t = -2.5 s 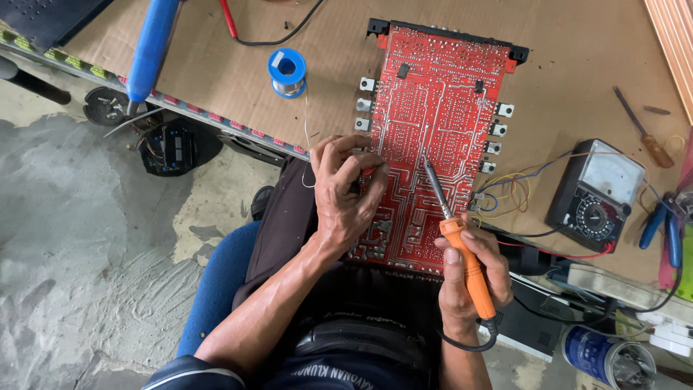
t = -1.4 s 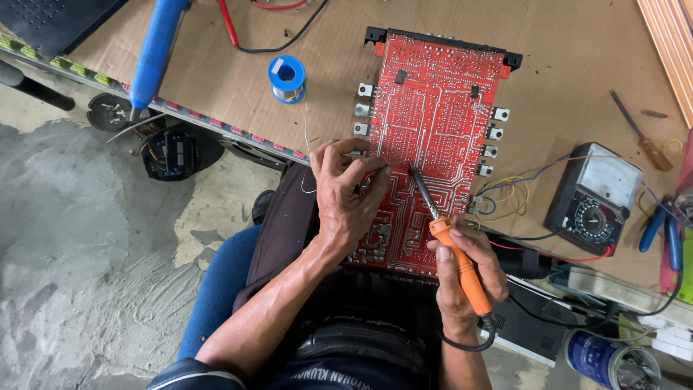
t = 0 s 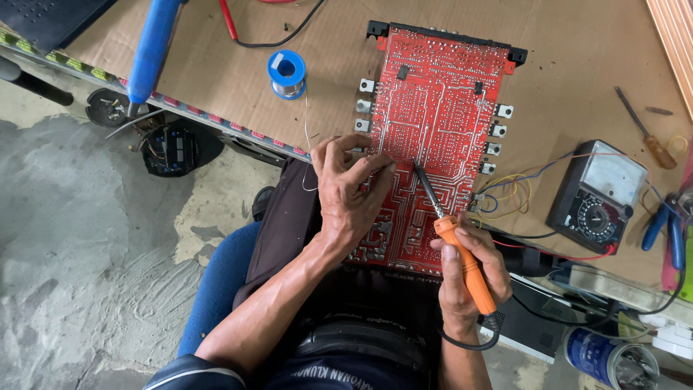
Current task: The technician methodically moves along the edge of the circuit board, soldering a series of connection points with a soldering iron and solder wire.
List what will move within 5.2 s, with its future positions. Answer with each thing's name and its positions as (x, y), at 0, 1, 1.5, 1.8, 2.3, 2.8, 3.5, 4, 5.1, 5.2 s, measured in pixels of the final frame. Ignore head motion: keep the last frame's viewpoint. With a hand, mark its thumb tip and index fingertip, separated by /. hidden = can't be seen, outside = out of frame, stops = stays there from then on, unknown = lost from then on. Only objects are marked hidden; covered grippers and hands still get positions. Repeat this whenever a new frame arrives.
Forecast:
orange soldering iron: (453, 238) (454, 240) (445, 241) (454, 232) (439, 237) (449, 230) (457, 219) (451, 220) (432, 233) (431, 233)
red circuit board: (429, 152) (427, 152) (428, 153) (426, 153) (426, 151) (420, 153) (416, 155) (409, 153) stops
thin silver solder wire: (303, 181) (297, 179) (296, 178) (292, 178) (293, 178) (291, 179) (288, 178) (285, 176) (276, 175) (276, 175)
left hand: (390, 164)/(391, 162) (381, 172)/(379, 172) (364, 171)/(365, 175) (363, 163)/(363, 165) (372, 161)/(369, 162) (371, 158)/(367, 161) (371, 160)/(365, 163) (365, 173)/(362, 170) (356, 170)/(352, 171) (356, 170)/(353, 172)
right hand: (454, 248)/(460, 237) (453, 256)/(463, 239) (445, 256)/(452, 240) (439, 245)/(464, 235) (440, 251)/(449, 237) (450, 241)/(461, 227) (456, 226)/(464, 214) (456, 232)/(464, 218) (435, 243)/(440, 230) (432, 242)/(438, 229)

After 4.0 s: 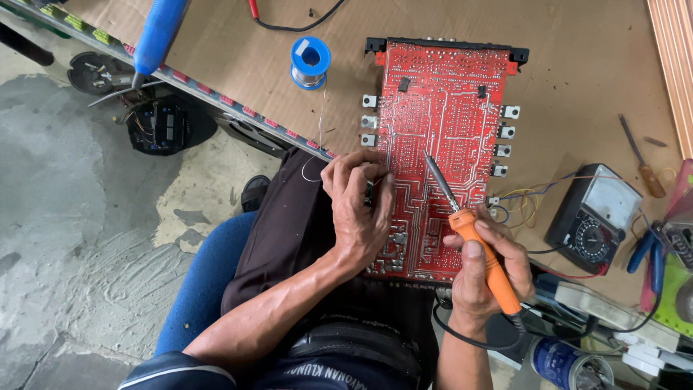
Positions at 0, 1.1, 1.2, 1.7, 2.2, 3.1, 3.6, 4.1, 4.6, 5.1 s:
orange soldering iron: (470, 232) (450, 243) (449, 243) (443, 245) (441, 243) (436, 242) (445, 244) (440, 244) stops
right hand: (475, 245)/(483, 230) (452, 253)/(458, 240) (450, 252)/(457, 240) (444, 252)/(450, 242) (442, 251)/(449, 241) (432, 254)/(438, 241) (445, 255)/(450, 245) (438, 252)/(445, 243) stops

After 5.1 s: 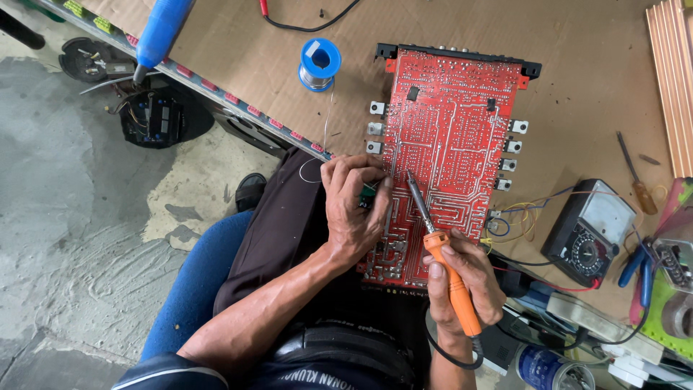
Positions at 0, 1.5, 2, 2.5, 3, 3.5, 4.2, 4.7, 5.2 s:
orange soldering iron: (442, 252) (453, 252) (447, 247) (449, 246) (452, 243) (468, 248) (483, 236) (470, 225) (462, 232)
left hand: (386, 178)/(382, 178) (385, 175)/(383, 175) (386, 174)/(383, 173) (387, 174)/(384, 174) (388, 174)/(385, 173) (384, 175)/(381, 175) (383, 182)/(382, 179) (388, 176)/(384, 172) (394, 166)/(388, 164)
right hand: (440, 264)/(445, 253) (452, 265)/(460, 252) (446, 260)/(453, 247) (449, 256)/(454, 245) (454, 255)/(460, 242) (467, 265)/(477, 250) (465, 255)/(477, 237) (457, 233)/(471, 216) (455, 238)/(460, 227)

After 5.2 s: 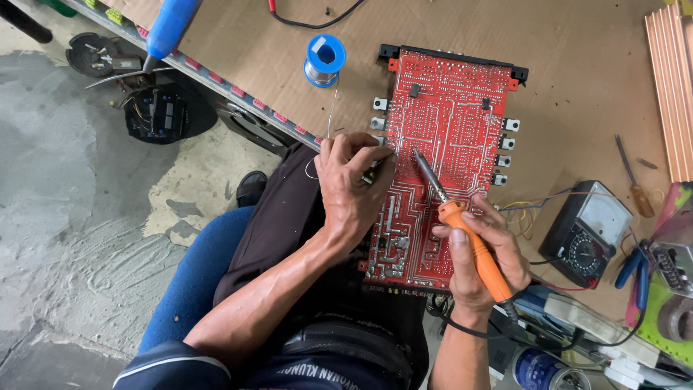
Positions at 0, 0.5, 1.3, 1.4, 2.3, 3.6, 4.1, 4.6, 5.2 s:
orange soldering iron: (460, 224) (457, 223) (464, 229) (469, 230) (456, 224) (485, 204) (513, 212) (516, 218) (525, 234)
left hand: (394, 160)/(389, 157) (393, 159)/(388, 157) (392, 158)/(388, 157) (392, 158)/(389, 157) (394, 159)/(390, 158) (385, 174)/(384, 171) (380, 167)/(380, 166) (387, 160)/(384, 165) (388, 166)/(381, 169)
right hand: (453, 230)/(458, 220) (453, 231)/(456, 220) (466, 238)/(471, 223) (468, 235)/(474, 224) (453, 232)/(459, 221) (456, 221)/(471, 205) (468, 236)/(507, 209) (469, 241)/(510, 219) (480, 251)/(522, 236)

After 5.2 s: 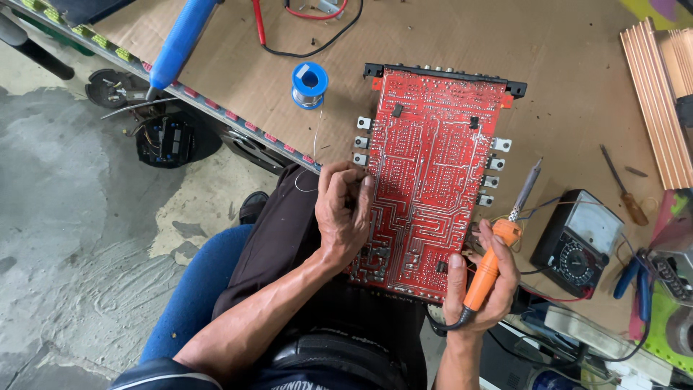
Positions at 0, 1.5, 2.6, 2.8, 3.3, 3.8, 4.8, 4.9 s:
orange soldering iron: (500, 241) (504, 271) (501, 268) (495, 268) (504, 266) (509, 266) (454, 268) (449, 264)
thin silver solder wire: (296, 181) (307, 185) (315, 159) (315, 187) (309, 186) (297, 184) stops
left hand: (368, 179)/(362, 183) (366, 182)/(364, 185) (359, 179)/(358, 175) (377, 168)/(378, 168) (371, 166)/(370, 168) (362, 193)/(361, 193) stops
right hand: (459, 259)/(497, 242) (457, 283)/(497, 275) (462, 271)/(494, 270) (457, 271)/(489, 270) (465, 274)/(498, 268) (468, 273)/(503, 266) (440, 281)/(463, 275) (433, 283)/(457, 268)

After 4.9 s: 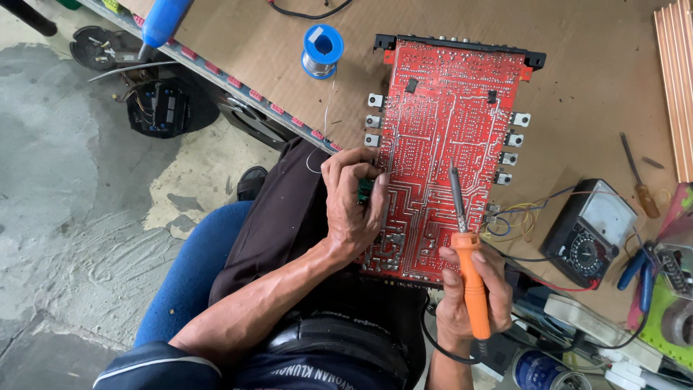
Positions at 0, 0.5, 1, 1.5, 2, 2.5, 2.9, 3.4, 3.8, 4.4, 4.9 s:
orange soldering iron: (468, 253) (448, 258) (448, 255) (444, 253) (446, 253) (462, 257) (458, 255) stops
right hand: (450, 273)/(476, 257) (447, 270)/(453, 261) (449, 268)/(456, 257) (446, 265)/(451, 255) (447, 264)/(454, 253) (465, 271)/(475, 256) (460, 269)/(468, 257) stops

